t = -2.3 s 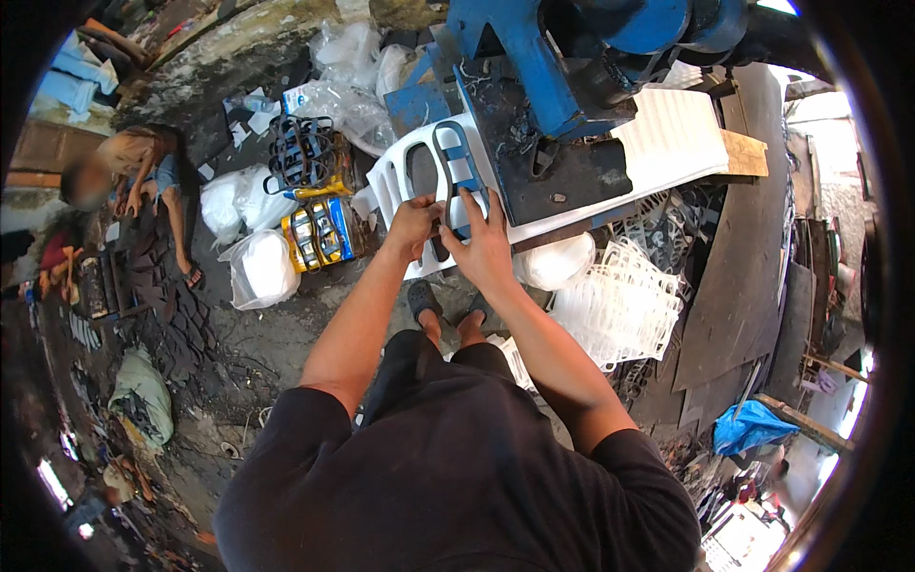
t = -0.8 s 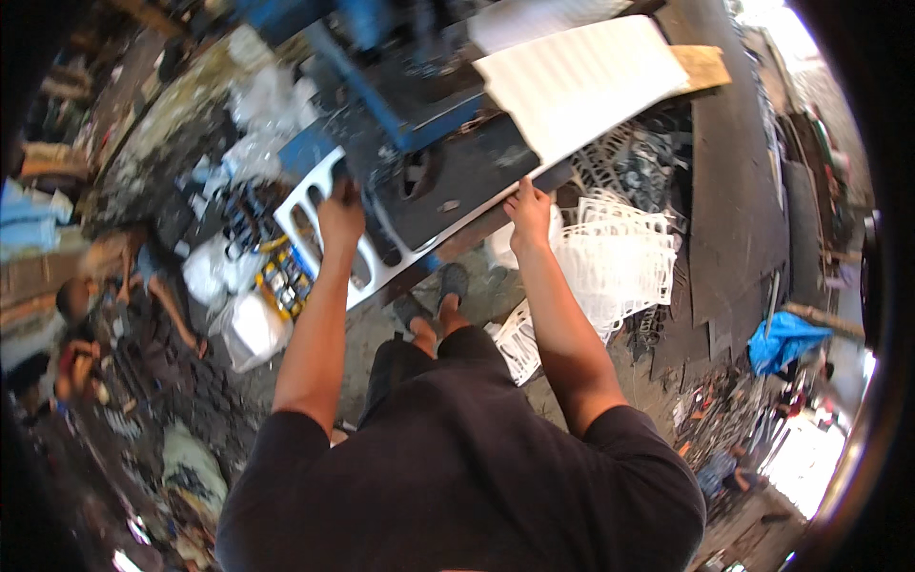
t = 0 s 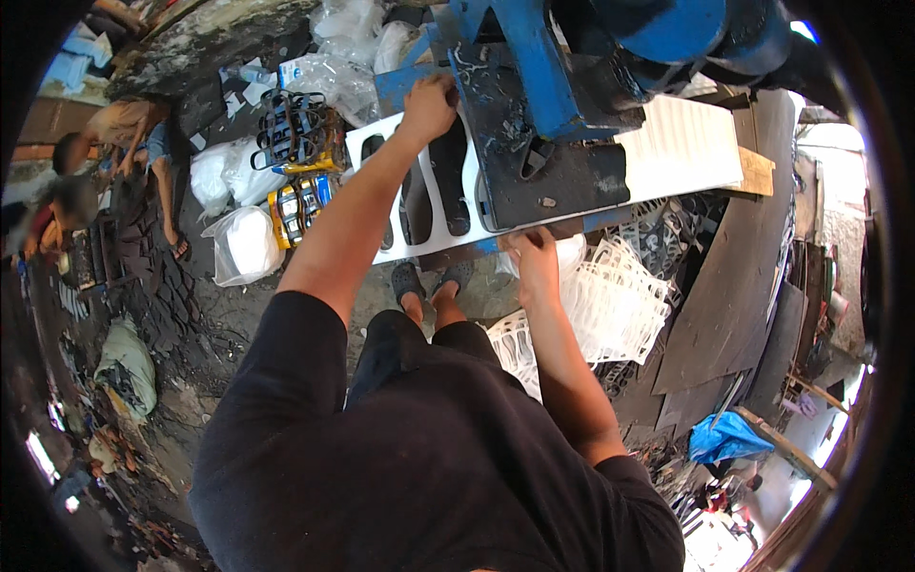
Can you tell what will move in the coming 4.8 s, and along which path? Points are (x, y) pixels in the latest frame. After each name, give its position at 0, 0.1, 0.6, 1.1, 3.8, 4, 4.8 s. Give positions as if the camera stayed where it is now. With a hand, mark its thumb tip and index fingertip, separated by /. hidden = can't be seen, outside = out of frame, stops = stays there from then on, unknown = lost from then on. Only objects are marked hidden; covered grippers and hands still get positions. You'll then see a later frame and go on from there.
blue sole-shaped cutting die: (482, 179) (480, 179) (483, 182) hidden hidden hidden (473, 204)
left hand: (453, 96)/(455, 86) (457, 103)/(463, 95) (457, 106)/(466, 99) (460, 140)/(459, 149) unknown
right hand: (510, 235)/(520, 223) (495, 240)/(527, 222) (486, 232)/(517, 210) (538, 222)/(529, 224) unknown

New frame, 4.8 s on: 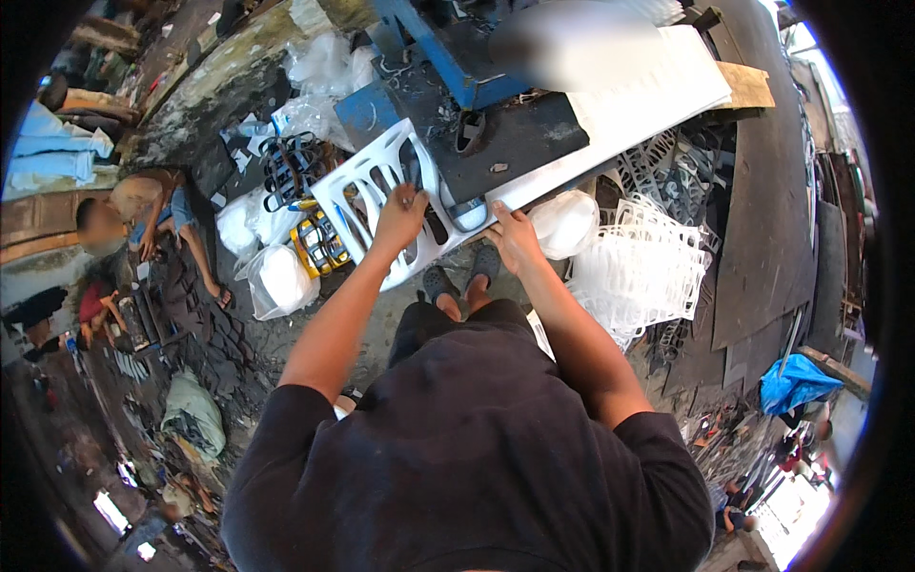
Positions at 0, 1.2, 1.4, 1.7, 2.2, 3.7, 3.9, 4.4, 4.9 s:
blue sole-shaped cutting die: (449, 193) (420, 184) (420, 184) (413, 184) (495, 234) (565, 247) (598, 240) (605, 244) (421, 189)
long white foam sheet with cutouts: (622, 103) (623, 80) (623, 75) (620, 76) (619, 94) (619, 94) (619, 94) (621, 81) (615, 82)
left hand: (437, 199)/(420, 193) (394, 148)/(415, 151) (402, 148)/(418, 153) (389, 154)/(388, 160) (503, 264)/(494, 202) (567, 264)/(542, 238) (545, 254)/(525, 236) (436, 162)/(429, 163) (409, 177)/(417, 182)
right hand: (498, 201)/(489, 206) (403, 134)/(414, 114) (409, 142)/(418, 120) (422, 149)/(433, 122) (503, 228)/(506, 207) (579, 253)/(558, 256) (610, 231)/(597, 226) (602, 252)/(613, 227) (426, 241)/(438, 194)

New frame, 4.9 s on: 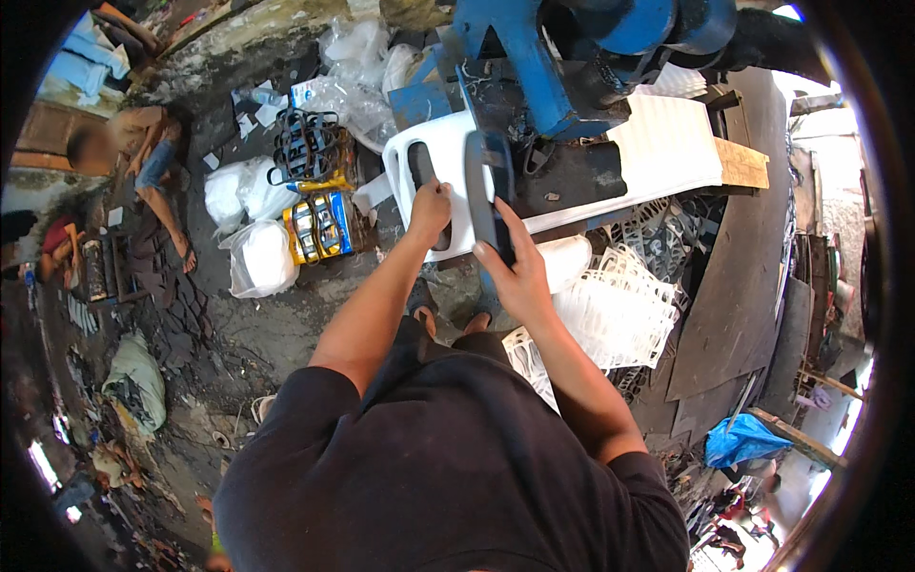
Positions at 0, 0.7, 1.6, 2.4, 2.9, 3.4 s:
blue sole-shaped cutting die: (489, 197) (461, 165) (461, 203) (487, 185) stops
left hand: (448, 183)/(452, 189) (444, 188)/(445, 183) (458, 177)/(458, 170) (466, 122)/(463, 119) (467, 121)/(466, 117) (468, 124)/(470, 116)
right hand: (480, 248)/(500, 206) (452, 209)/(467, 179) (602, 199)/(597, 200) (511, 235)/(513, 227) (498, 238)/(522, 221) (499, 238)/(522, 221)

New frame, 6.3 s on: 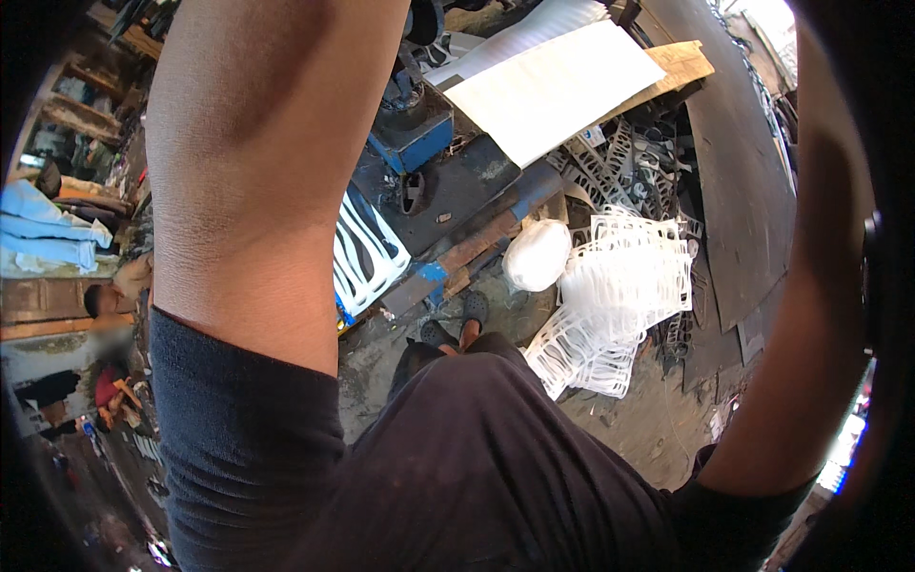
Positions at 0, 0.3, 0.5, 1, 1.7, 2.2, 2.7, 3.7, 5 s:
blue sole-shaped cutting die: hidden hidden hidden (406, 239) (382, 237) (377, 242) (437, 263) (500, 291) (573, 221)
long white foam sheet with cutouts: (546, 94) (546, 94) (546, 94) (555, 118) (544, 116) (524, 113) (510, 132) (510, 132) (542, 115)
white foam sole cutout: hidden hidden hidden hidden (380, 232) (373, 232) (430, 273) (535, 255) hidden
right hand: (739, 62)/(754, 30) (617, 37)/outside (527, 198)/(529, 201) (476, 228)/(472, 231) (454, 246)/(451, 252) (352, 204)/(366, 177) (433, 251)/(438, 224) (552, 244)/(560, 235) (576, 263)/(573, 220)

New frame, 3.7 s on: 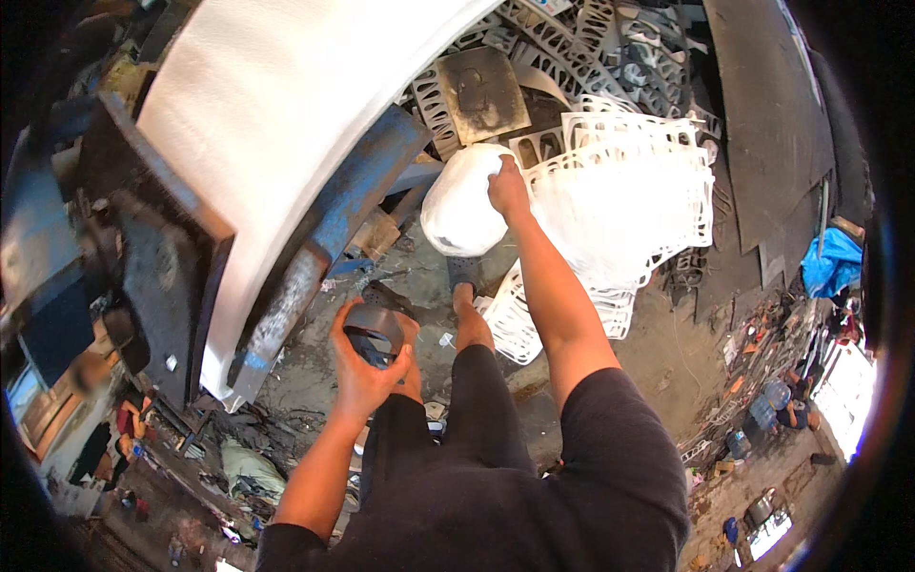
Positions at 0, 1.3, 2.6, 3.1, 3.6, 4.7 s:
blue sole-shaped cutting die: (372, 333) (269, 492) (202, 282) (207, 290) hidden hidden
long white foam sheet with cutouts: (272, 114) outside (182, 40) outside outside (213, 1)
left hand: (406, 350)/(350, 305) (224, 268)/(225, 257) (205, 324)/(207, 308) (207, 323)/(207, 303) (218, 285)/(218, 268) (161, 270)/(179, 259)
right hand: (490, 176)/(503, 158) outside/(257, 503) (212, 366)/(186, 335) (359, 141)/(379, 151) (370, 89)/(388, 104) (283, 290)/(291, 278)

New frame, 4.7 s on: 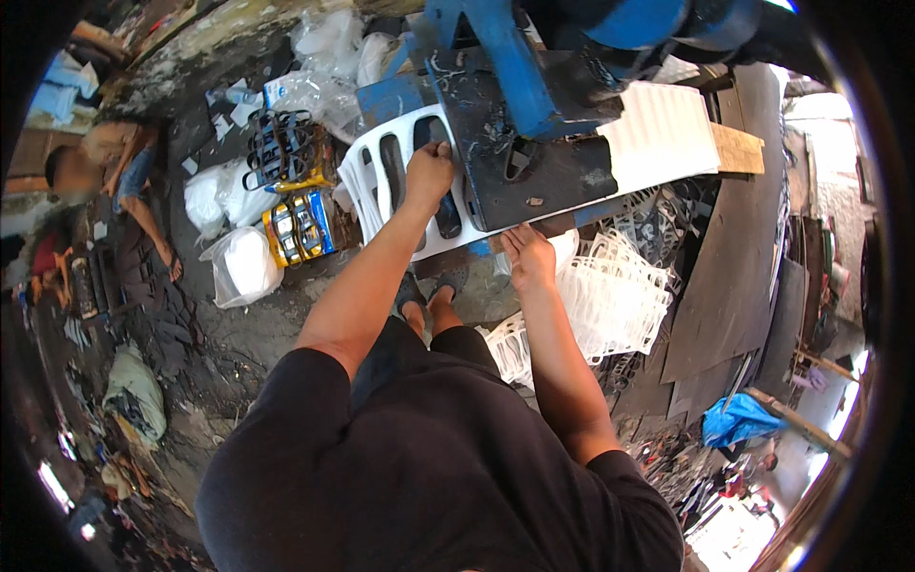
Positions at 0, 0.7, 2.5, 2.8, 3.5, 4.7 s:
left hand: (444, 138)/(444, 145) (430, 91)/(470, 108) unknown
right hand: (522, 224)/(516, 221) (538, 205)/(533, 196) (833, 238)/(845, 223) unknown

